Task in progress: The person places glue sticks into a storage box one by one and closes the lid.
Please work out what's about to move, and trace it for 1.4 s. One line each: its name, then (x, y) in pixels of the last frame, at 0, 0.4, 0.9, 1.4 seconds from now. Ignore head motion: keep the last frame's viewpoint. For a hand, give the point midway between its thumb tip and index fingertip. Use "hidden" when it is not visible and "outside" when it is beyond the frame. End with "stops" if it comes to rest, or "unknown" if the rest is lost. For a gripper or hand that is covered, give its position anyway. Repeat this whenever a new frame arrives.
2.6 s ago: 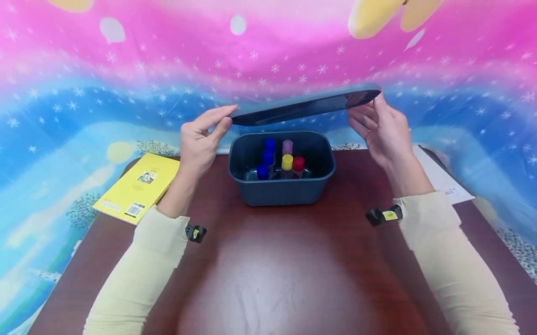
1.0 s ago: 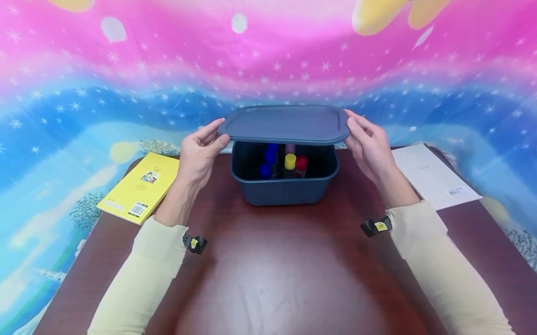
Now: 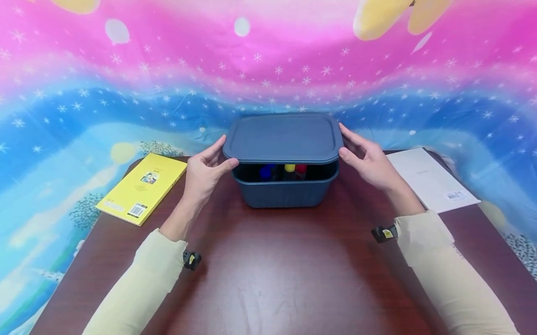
dark blue-gray plastic lid: (284, 138) (285, 145) (285, 153) hidden
left hand: (233, 145) (238, 154) (239, 160) unknown
right hand: (342, 136) (342, 143) (339, 150) unknown

